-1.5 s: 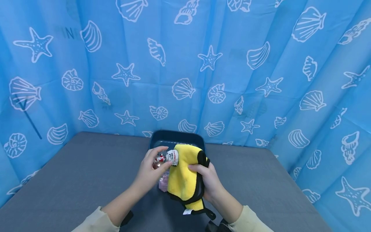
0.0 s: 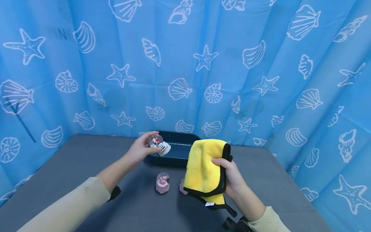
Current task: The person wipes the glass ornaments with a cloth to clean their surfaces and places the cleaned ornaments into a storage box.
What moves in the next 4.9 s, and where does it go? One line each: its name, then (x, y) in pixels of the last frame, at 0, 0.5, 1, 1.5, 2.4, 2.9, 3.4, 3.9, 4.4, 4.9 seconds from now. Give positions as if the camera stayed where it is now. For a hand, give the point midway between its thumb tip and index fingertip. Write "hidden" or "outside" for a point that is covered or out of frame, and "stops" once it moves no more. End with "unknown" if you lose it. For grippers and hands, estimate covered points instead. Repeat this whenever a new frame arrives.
yellow cloth with black trim: (206, 169) (215, 167) (217, 168) (218, 168) (215, 167) (216, 164) (217, 163) (217, 162) stops
left hand: (163, 140) (165, 141) (164, 143) (164, 145) (161, 139) (160, 155) (161, 172) (165, 180) (168, 185) (167, 180)
right hand: (214, 159) (223, 157) (225, 158) (226, 159) (224, 157) (227, 153) (228, 151) (228, 151) stops

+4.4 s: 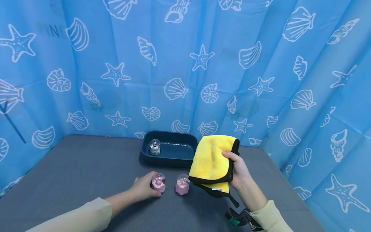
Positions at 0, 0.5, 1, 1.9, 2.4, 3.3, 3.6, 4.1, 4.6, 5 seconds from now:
yellow cloth with black trim: (213, 162) (212, 160) (206, 152) (174, 154) (176, 155) (176, 150) (175, 151) (182, 151) (175, 156) (180, 153)
snow globe with pink base: (158, 184) (157, 178) (152, 166) (157, 162) (162, 162) (161, 155) (162, 155) (167, 156) (160, 158) (164, 156)
left hand: (164, 185) (163, 181) (160, 168) (167, 162) (174, 161) (171, 155) stops
right hand: (224, 150) (224, 148) (214, 145) (183, 156) (177, 156) (176, 148) (175, 149) (185, 138) (173, 149) (183, 142)

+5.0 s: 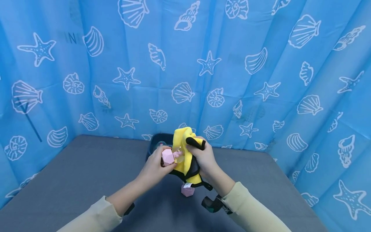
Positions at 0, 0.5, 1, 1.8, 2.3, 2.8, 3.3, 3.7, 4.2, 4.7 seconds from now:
left hand: (177, 157) (175, 150) (177, 157) (180, 154) (176, 153) (180, 154) (180, 152) (179, 154) stops
right hand: (190, 143) (189, 142) (182, 148) (189, 148) (190, 144) (185, 153) (187, 153) (193, 145) (189, 145) (187, 150)

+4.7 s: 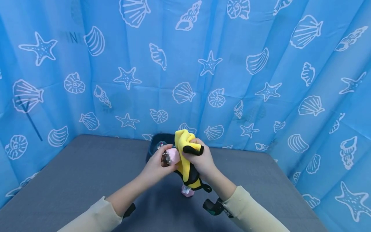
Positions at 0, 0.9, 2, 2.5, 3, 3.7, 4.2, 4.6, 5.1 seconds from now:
yellow cloth with black trim: (187, 156) (190, 153) (188, 157) (191, 154) (188, 156) (187, 159) (182, 165) (189, 155) (180, 155)
snow globe with pink base: (172, 157) (174, 155) (173, 156) (175, 154) (172, 156) (172, 150) (168, 146) (168, 152) (167, 157)
left hand: (179, 156) (178, 154) (180, 153) (179, 152) (180, 157) (176, 150) (175, 143) (173, 146) (170, 150)
right hand: (188, 150) (195, 146) (190, 151) (196, 145) (189, 146) (193, 145) (186, 151) (192, 143) (180, 152)

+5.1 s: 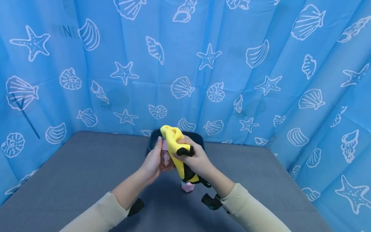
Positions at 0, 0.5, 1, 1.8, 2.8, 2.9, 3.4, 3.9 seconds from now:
yellow cloth with black trim: (179, 151) (183, 153) (188, 150) (182, 154) (189, 151) (189, 151) (181, 154) (183, 155)
left hand: (169, 147) (175, 147) (176, 146) (171, 150) (173, 146) (173, 145) (171, 151) (171, 154)
right hand: (179, 149) (186, 145) (192, 141) (181, 152) (195, 144) (194, 144) (182, 155) (184, 153)

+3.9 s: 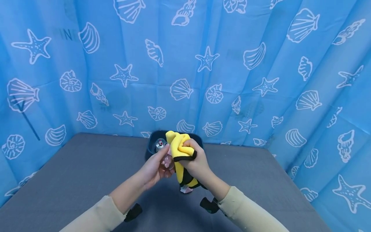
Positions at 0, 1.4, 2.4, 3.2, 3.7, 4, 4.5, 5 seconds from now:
right hand: (183, 153) (190, 151) (187, 153) (191, 150) (182, 159) (186, 156) (194, 150) (195, 151)

